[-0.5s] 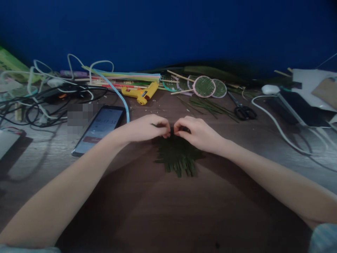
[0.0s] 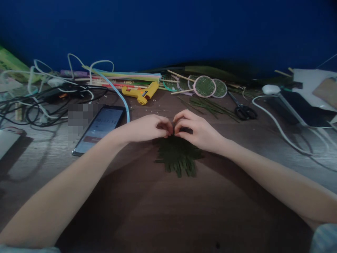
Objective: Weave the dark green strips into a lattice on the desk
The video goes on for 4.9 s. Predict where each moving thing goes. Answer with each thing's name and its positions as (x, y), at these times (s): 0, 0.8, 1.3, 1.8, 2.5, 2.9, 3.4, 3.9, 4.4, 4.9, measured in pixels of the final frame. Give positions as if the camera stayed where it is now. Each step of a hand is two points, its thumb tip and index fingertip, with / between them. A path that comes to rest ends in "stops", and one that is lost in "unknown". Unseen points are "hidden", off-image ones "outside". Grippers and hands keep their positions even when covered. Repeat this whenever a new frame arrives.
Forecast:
left hand: (167, 135)/(172, 136) (165, 134)/(171, 131) (166, 141)/(171, 133) (168, 142)/(172, 133) (168, 142)/(175, 128) (169, 142)/(176, 130) (172, 141)/(176, 132) (170, 138)/(177, 132) (171, 140)/(180, 133) (176, 132)/(175, 138)
right hand: (177, 133)/(178, 136) (181, 132)/(178, 130) (180, 135)/(178, 135) (180, 133)/(179, 135) (181, 134)/(181, 135) (182, 133)/(185, 134) (182, 135)/(186, 135) (182, 135)/(188, 136) (182, 131)/(192, 134) (183, 116)/(183, 126)

